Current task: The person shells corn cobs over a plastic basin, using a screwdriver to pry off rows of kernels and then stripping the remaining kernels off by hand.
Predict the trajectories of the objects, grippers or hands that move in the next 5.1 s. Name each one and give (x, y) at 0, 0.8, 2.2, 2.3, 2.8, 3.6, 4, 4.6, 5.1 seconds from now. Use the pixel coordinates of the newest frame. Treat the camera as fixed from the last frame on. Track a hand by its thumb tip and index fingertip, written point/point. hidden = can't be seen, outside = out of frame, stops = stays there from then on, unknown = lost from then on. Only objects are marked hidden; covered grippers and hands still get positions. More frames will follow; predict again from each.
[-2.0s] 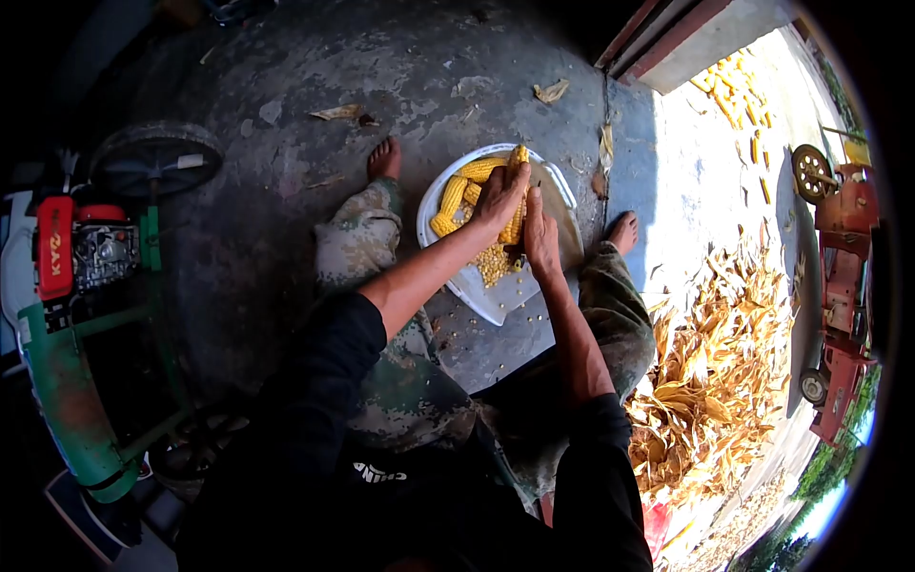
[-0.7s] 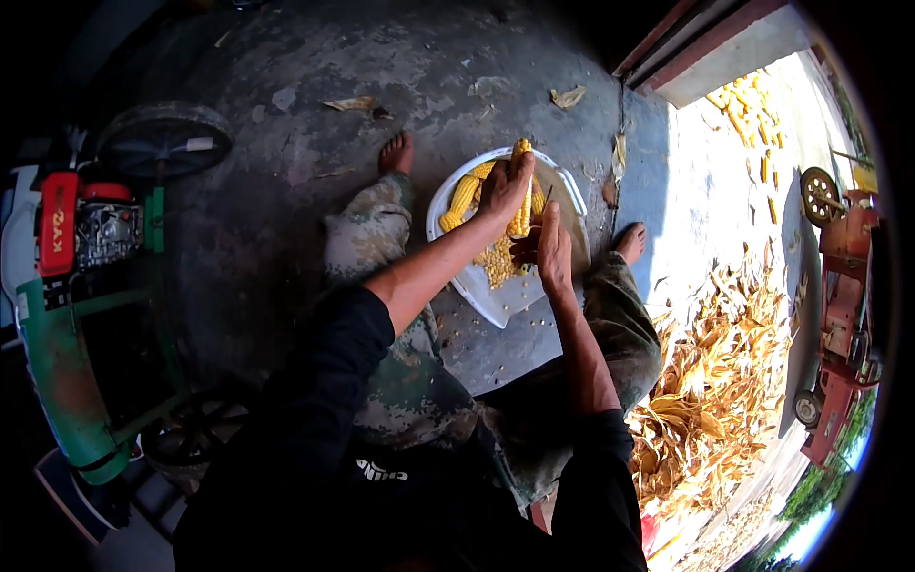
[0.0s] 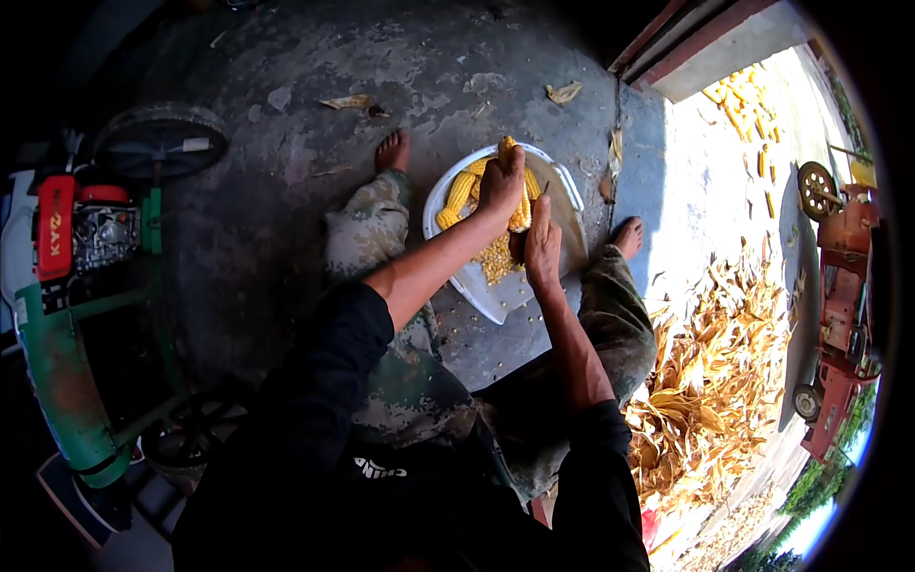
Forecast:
partly shelled yellow corn cob: (515, 186) (516, 195) (539, 210) (541, 215) (542, 212) (530, 224) (531, 220) (526, 220) (525, 228)
left hand: (520, 147)/(514, 168) (533, 163)/(514, 171) (553, 199)/(556, 194) (554, 206)/(558, 197) (556, 210)/(559, 193) (555, 209)/(545, 188) (559, 206)/(551, 194) (557, 209)/(549, 199) (554, 196)/(547, 196)
right hand: (548, 198)/(516, 221) (538, 203)/(517, 238) (573, 192)/(543, 206) (568, 193)/(539, 211) (575, 196)/(548, 209) (571, 195)/(545, 212) (567, 196)/(544, 212) (559, 200)/(540, 209) (566, 194)/(543, 210)

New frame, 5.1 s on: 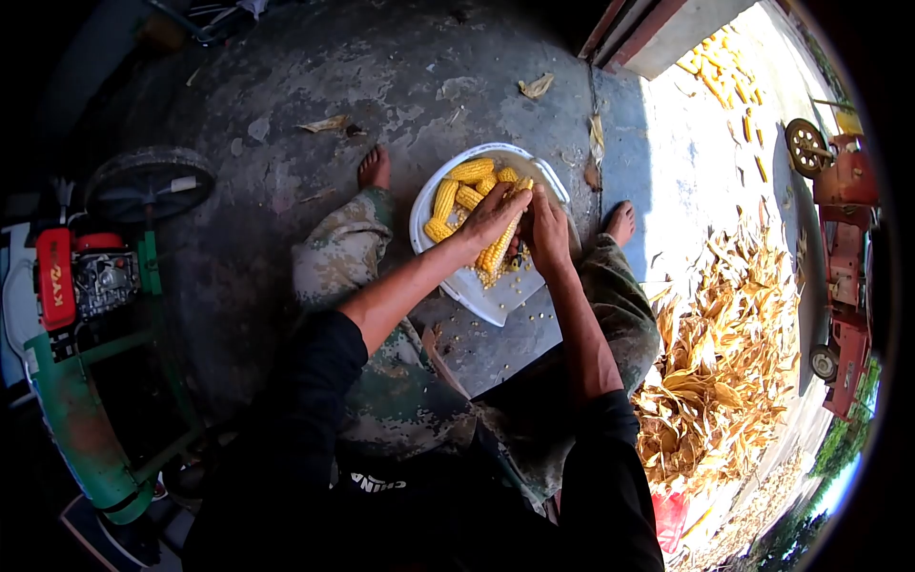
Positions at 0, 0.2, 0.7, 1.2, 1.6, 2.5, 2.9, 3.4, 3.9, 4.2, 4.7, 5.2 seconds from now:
left hand: (529, 192)/(524, 193) (533, 206)/(524, 197) (526, 212)/(516, 195) (529, 210)/(531, 200) (523, 196)/(519, 204) (513, 173)/(518, 179) (514, 169)/(517, 177) (505, 167)/(508, 177) (492, 157)/(494, 172) (491, 159)/(491, 171) (502, 166)/(500, 173) (498, 162)/(507, 175)
right hand: (542, 188)/(521, 208) (536, 195)/(519, 209) (535, 187)/(510, 192) (537, 192)/(518, 193) (528, 198)/(512, 195) (520, 191)/(508, 204) (528, 196)/(517, 215) (511, 198)/(500, 203) (514, 196)/(498, 198) (506, 200)/(497, 212) (523, 196)/(500, 210) (522, 197)/(504, 199)

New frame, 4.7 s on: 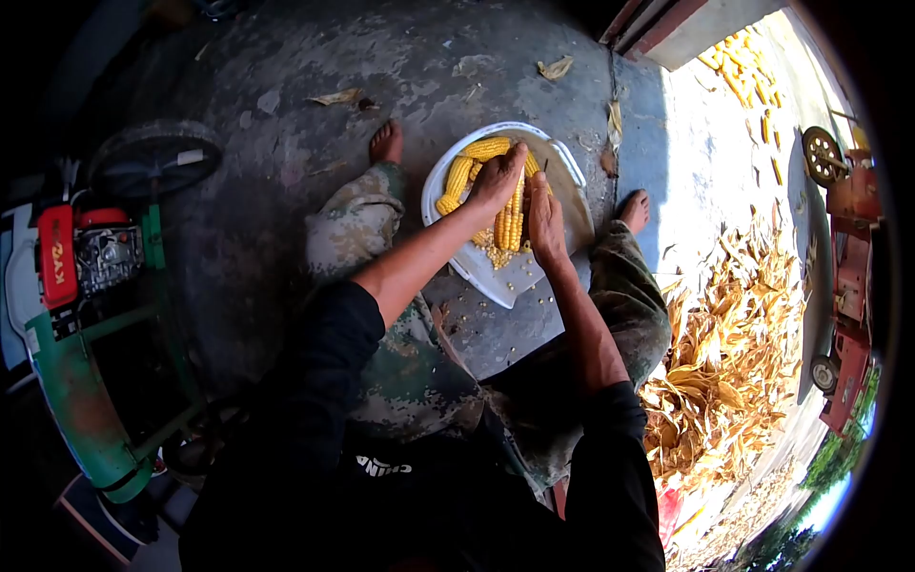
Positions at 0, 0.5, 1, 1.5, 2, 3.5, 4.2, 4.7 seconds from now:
partly shelled yellow corn cob: (512, 204) (511, 201) (501, 191) (504, 189) (497, 189) (495, 182) (498, 177) (492, 170)
left hand: (522, 145)/(519, 152) (518, 140)/(525, 155) (499, 129)/(505, 145) (506, 126)/(510, 146) (496, 136)/(496, 149) (490, 138)/(498, 152) (510, 145)/(507, 147) (500, 135)/(493, 140)
right hand: (542, 176)/(517, 190) (542, 177)/(523, 179) (520, 182)/(504, 219) (534, 178)/(505, 201) (517, 189)/(500, 220) (529, 179)/(499, 202) (524, 182)/(505, 223) (525, 181)/(494, 194)

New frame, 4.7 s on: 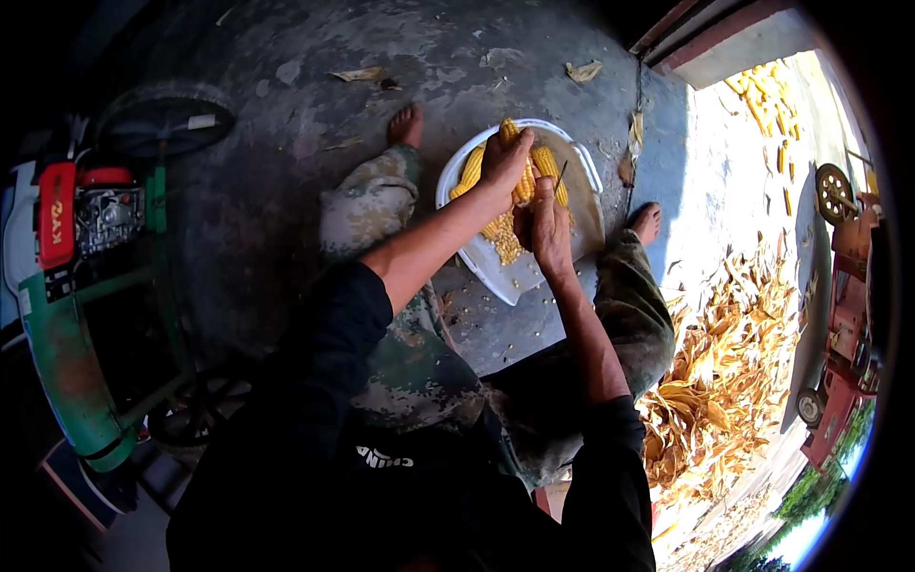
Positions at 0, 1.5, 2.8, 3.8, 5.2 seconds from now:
left hand: (529, 132)/(520, 136) (541, 140)/(529, 143) (546, 143)/(530, 140) (540, 143)/(514, 137) (557, 152)/(535, 127)
right hand: (553, 182)/(517, 190) (539, 206)/(529, 200) (547, 200)/(533, 201) (546, 183)/(529, 209) (564, 184)/(550, 173)

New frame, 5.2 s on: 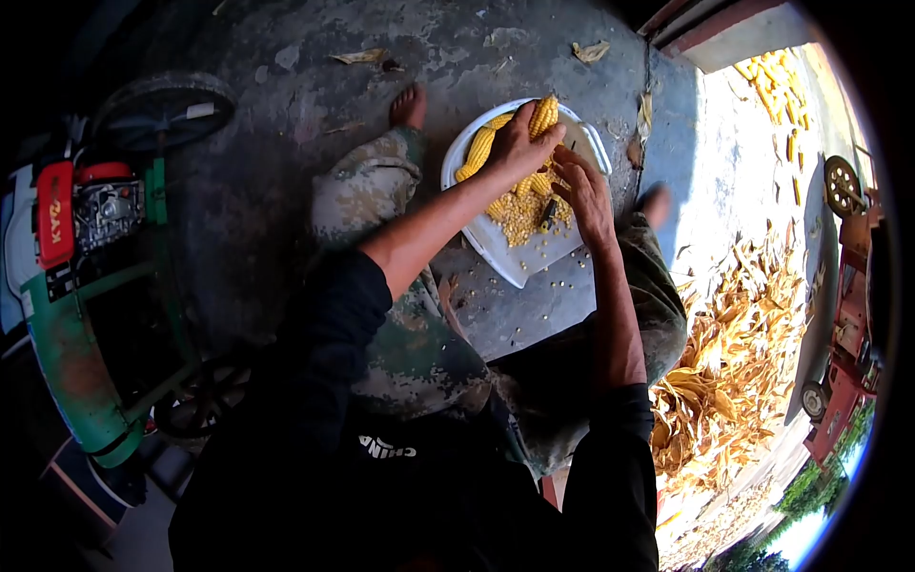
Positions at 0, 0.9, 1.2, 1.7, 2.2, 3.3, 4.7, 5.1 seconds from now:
partly shelled yellow corn cob: (540, 137) (561, 180) (556, 179) (550, 181) (554, 188) (549, 188) (536, 192) (541, 193)
left hand: (565, 130)/(543, 105) (579, 180)/(568, 143) (575, 188)/(565, 146) (566, 180)/(561, 142) (578, 180)/(567, 153) (578, 177)/(573, 147) (563, 182)/(555, 159) (570, 174)/(567, 157)
right hand: (573, 164)/(558, 152) (588, 160)/(566, 162) (582, 161)/(559, 160) (578, 166)/(558, 168) (590, 162)/(568, 159) (587, 160)/(569, 157) (575, 159)/(555, 171) (584, 163)/(562, 176)

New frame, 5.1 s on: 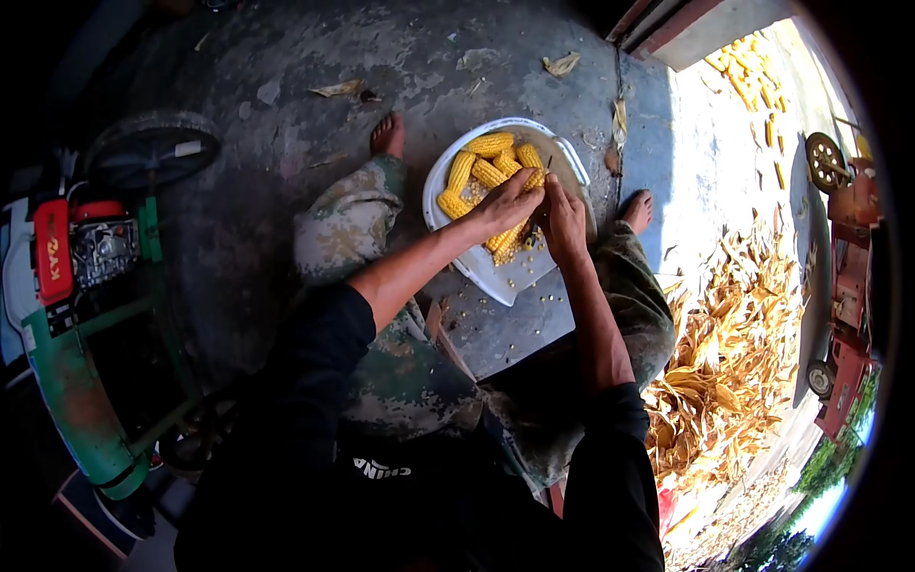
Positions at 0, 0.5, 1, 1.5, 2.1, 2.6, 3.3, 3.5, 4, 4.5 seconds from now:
partly shelled yellow corn cob: (516, 212) (518, 206) (514, 210) (515, 194) (519, 195) (517, 200) (516, 192) (513, 192) (511, 184) (517, 185)
left hand: (543, 191)/(540, 174) (546, 193)/(542, 165) (530, 208)/(530, 175) (530, 192)/(516, 154) (544, 185)/(516, 163) (542, 188)/(528, 173) (534, 146)/(526, 149) (533, 150)/(525, 161) (520, 135)/(522, 163) (524, 134)/(524, 164)
right hand: (556, 178)/(536, 193) (546, 189)/(539, 183) (542, 191)/(529, 190) (546, 182)/(538, 172) (554, 187)/(530, 196) (556, 185)/(530, 196) (544, 179)/(516, 203) (537, 179)/(520, 199) (543, 177)/(517, 178) (546, 185)/(511, 200)

